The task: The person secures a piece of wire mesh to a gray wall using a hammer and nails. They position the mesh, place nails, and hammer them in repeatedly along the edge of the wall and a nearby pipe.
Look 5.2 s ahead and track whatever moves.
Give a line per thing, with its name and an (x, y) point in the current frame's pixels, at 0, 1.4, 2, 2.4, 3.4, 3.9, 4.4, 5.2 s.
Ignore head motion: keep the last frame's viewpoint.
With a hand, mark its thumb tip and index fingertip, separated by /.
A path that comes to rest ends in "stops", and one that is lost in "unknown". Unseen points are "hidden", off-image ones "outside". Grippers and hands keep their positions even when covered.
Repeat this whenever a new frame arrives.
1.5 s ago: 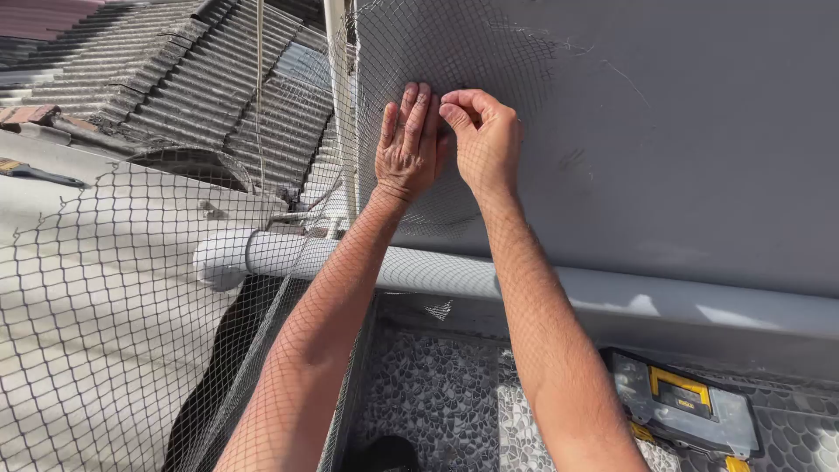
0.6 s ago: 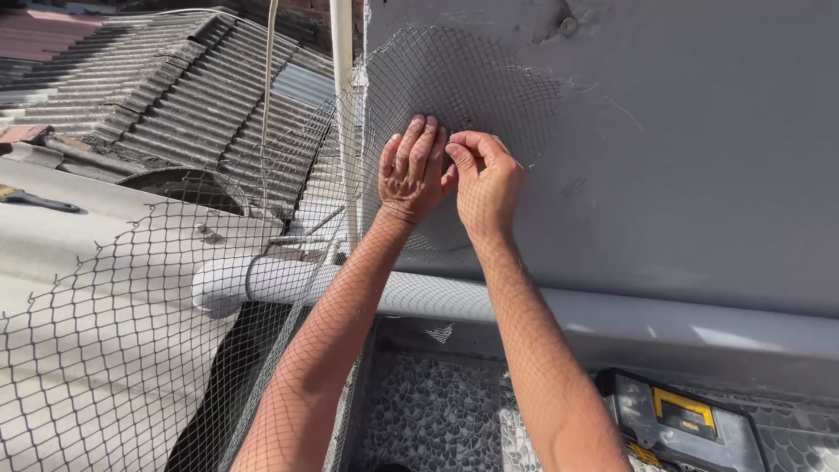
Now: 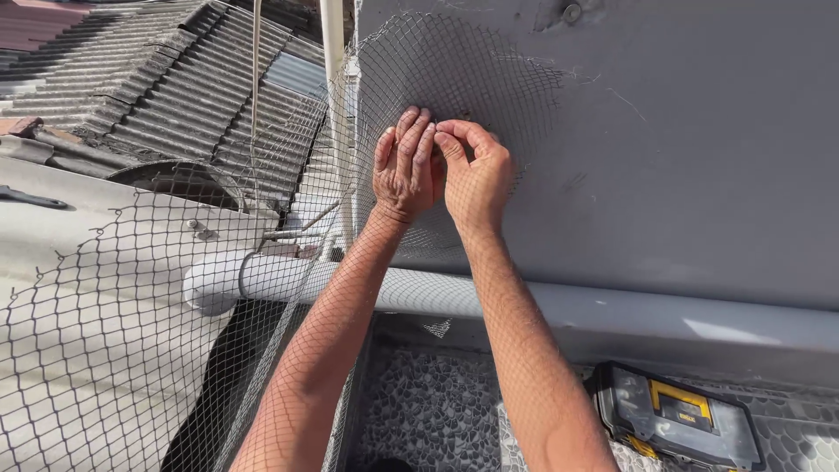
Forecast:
wire mesh sheet: (216, 282) (235, 275) (223, 332) (189, 357) (199, 326) (195, 340) (202, 344) (198, 333)
small metal nail: hidden hidden hidden hidden hidden (455, 125) (446, 125) (434, 125)
left hand: (441, 152)/(435, 121) (442, 129)/(436, 120) (433, 180)/(431, 173) (447, 131)/(448, 125) (435, 103)/(434, 99) (452, 114)/(446, 112) (427, 135)/(427, 121) (421, 129)/(426, 121)
right hand: (437, 130)/(440, 127) (447, 123)/(458, 115) (453, 120)/(464, 118) (464, 128)/(467, 120) (460, 126)/(466, 119) (463, 129)/(465, 123) (453, 119)/(463, 117) (450, 123)/(463, 119)

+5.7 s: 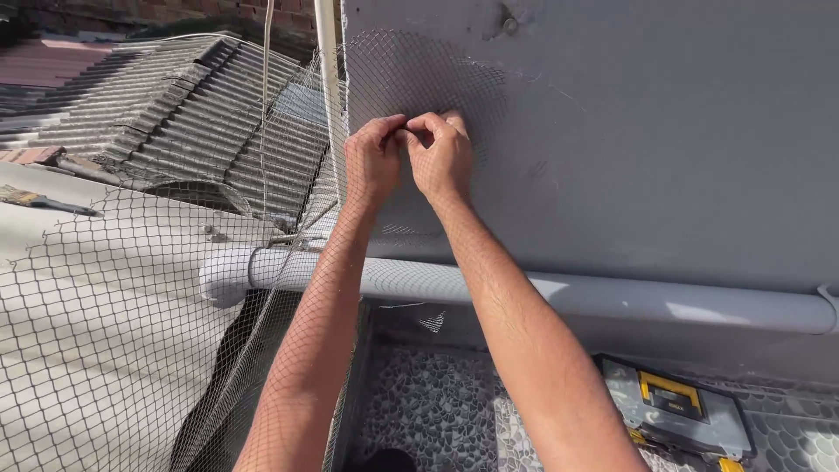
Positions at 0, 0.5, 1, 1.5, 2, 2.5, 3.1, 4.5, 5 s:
wire mesh sheet: (203, 288) (205, 290) (201, 300) (204, 300) (203, 299) (215, 321) (217, 330) (215, 296) (225, 302)
small metal nail: (402, 127) (406, 126) (406, 128) (409, 125) (411, 124) (413, 119) (416, 116) hidden (406, 146)
left hand: (394, 130)/(406, 116) (395, 125)/(407, 116) (399, 123)/(406, 118) (411, 131)/(409, 118) (412, 131)/(405, 116) (406, 131)/(410, 120) (410, 125)/(416, 116) (398, 129)/(407, 124) (417, 154)/(420, 147)
right hand: (401, 133)/(410, 127) (399, 129)/(409, 125) (403, 132)/(410, 126) (411, 128)/(413, 122) (425, 136)/(411, 125) (418, 119)/(420, 123) (422, 118)/(422, 119) (384, 84)/(409, 54) (445, 84)/(438, 68)

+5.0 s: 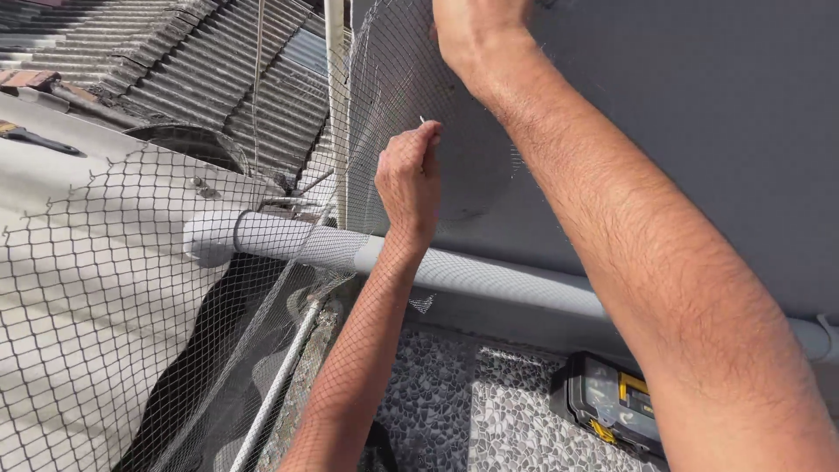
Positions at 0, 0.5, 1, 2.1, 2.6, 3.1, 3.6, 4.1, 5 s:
wire mesh sheet: (210, 269) (203, 284) (212, 285) (386, 123) (403, 118) (233, 272) (198, 296) (198, 285) (188, 288)
wooden-handled claw hammer: hidden hidden hidden hidden hidden outside (540, 200) (497, 178) (490, 175)
small metal nail: (422, 119) (406, 113) hidden hidden hidden hidden hidden (393, 105) (388, 110)
left hand: (434, 130)/(438, 123) (395, 125)/(408, 114) (415, 104)/(429, 99) (405, 103)/(410, 94) (398, 124)/(402, 116) (409, 109)/(415, 94) (389, 106)/(401, 86) (346, 96)/(402, 83) (343, 98)/(399, 86)

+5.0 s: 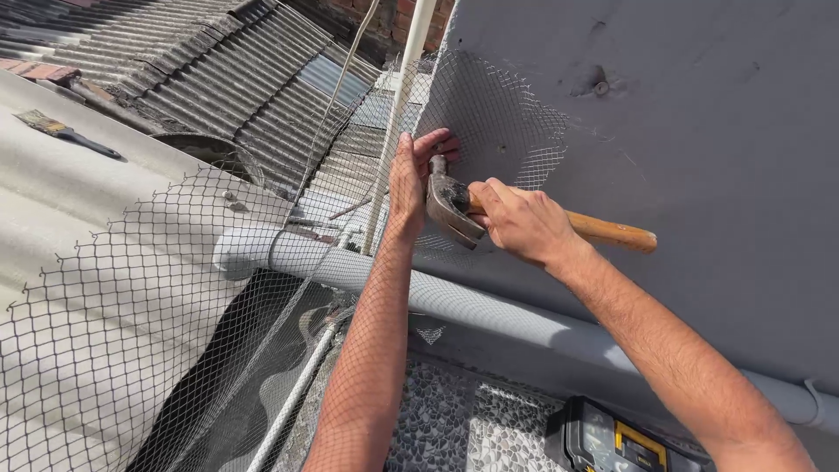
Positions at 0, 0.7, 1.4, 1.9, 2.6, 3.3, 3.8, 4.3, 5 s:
wire mesh sheet: (243, 288) (238, 287) (232, 292) (168, 306) (147, 338) (163, 281) (253, 305) (238, 386) (272, 278)
wooden-handled claw hammer: (524, 214) (523, 212) (530, 214) (509, 329) (463, 433) (502, 369) (576, 323) (573, 322) (542, 318)
small metal nail: (439, 148) hidden hidden hidden hidden hidden hidden hidden (493, 206)
left hand: (403, 134)/(450, 129) (402, 133)/(446, 129) (419, 134)/(439, 128) (317, 130)/(314, 112) (323, 190)/(331, 181) (310, 216)/(318, 216) (363, 280)/(368, 282) (391, 316)/(404, 306) (481, 221)/(484, 223)
right hand: (480, 218)/(477, 191) (479, 224)/(475, 193) (503, 216)/(484, 196) (490, 317)/(495, 313) (453, 429)/(451, 410) (473, 357)/(481, 336) (549, 334)/(540, 305) (532, 327)/(535, 308) (526, 318)/(528, 301)

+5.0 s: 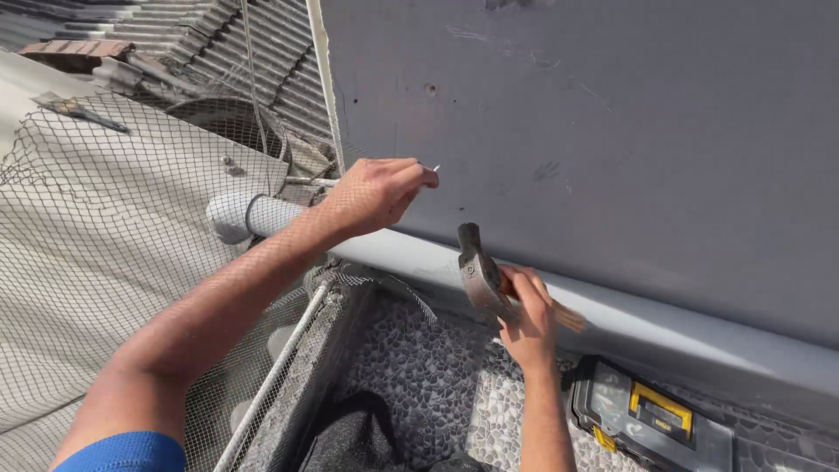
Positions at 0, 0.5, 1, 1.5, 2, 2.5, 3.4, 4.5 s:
wire mesh sheet: (151, 269) (150, 171) (108, 211) stops
wooden-handled claw hammer: (509, 291) (499, 243) (470, 226) (477, 191) (478, 193) (485, 191) (496, 183) (494, 190)
small metal nail: (437, 168) (410, 148) hidden hidden hidden hidden (412, 97) (412, 97)
left hand: (424, 186)/(426, 187) (406, 172)/(399, 171) (415, 119)/(424, 114) (423, 107)/(432, 104) (418, 100)/(431, 104) (420, 95)/(431, 101) (418, 90)/(430, 95) (400, 68)/(433, 94)
right hand: (491, 290)/(493, 272) (475, 239)/(474, 251) (449, 223)/(460, 218) (438, 195)/(441, 168) (439, 201)/(445, 175) (441, 200)/(447, 176) (446, 193)/(454, 166) (442, 207)/(447, 176)

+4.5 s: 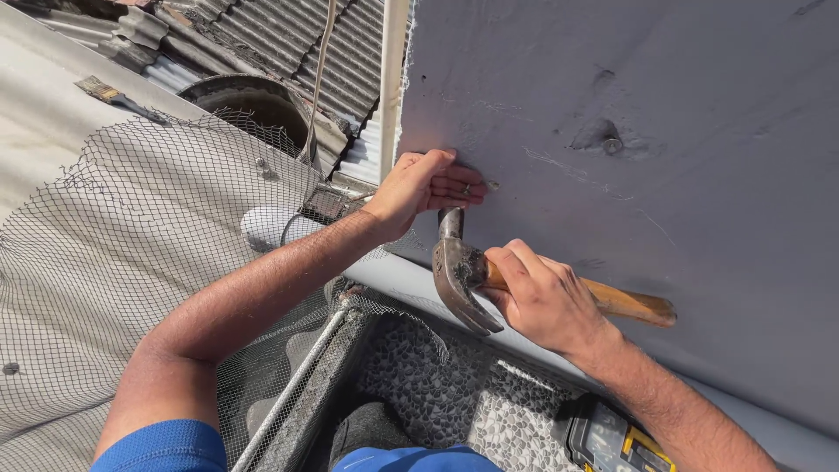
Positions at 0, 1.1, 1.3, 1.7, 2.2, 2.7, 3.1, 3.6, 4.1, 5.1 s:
wire mesh sheet: (164, 269) (164, 269) (164, 269) (164, 269) (164, 269) (164, 269) (164, 269) (164, 269) (148, 444) (160, 318)
wooden-handled claw hammer: (531, 282) (526, 301) (519, 350) (524, 395) (546, 372) (539, 378) (554, 393) (562, 381) (517, 355) (527, 349)
left hand: (457, 155)/(484, 178) (468, 167)/(484, 179) (467, 169)/(484, 181) (466, 192)/(447, 176) (504, 327)/(479, 272) (506, 356)/(486, 296) (514, 377)/(499, 327) (363, 395)/(307, 363) (256, 301)/(204, 264) (341, 175)/(336, 152)
right hand: (478, 289)/(487, 259) (478, 302)/(481, 277) (476, 339)/(493, 363) (523, 414)/(512, 375) (525, 370)/(512, 334) (554, 405)/(552, 348) (585, 434)/(582, 389) (580, 420)/(590, 378) (559, 381)/(544, 344) (552, 382)/(558, 343)

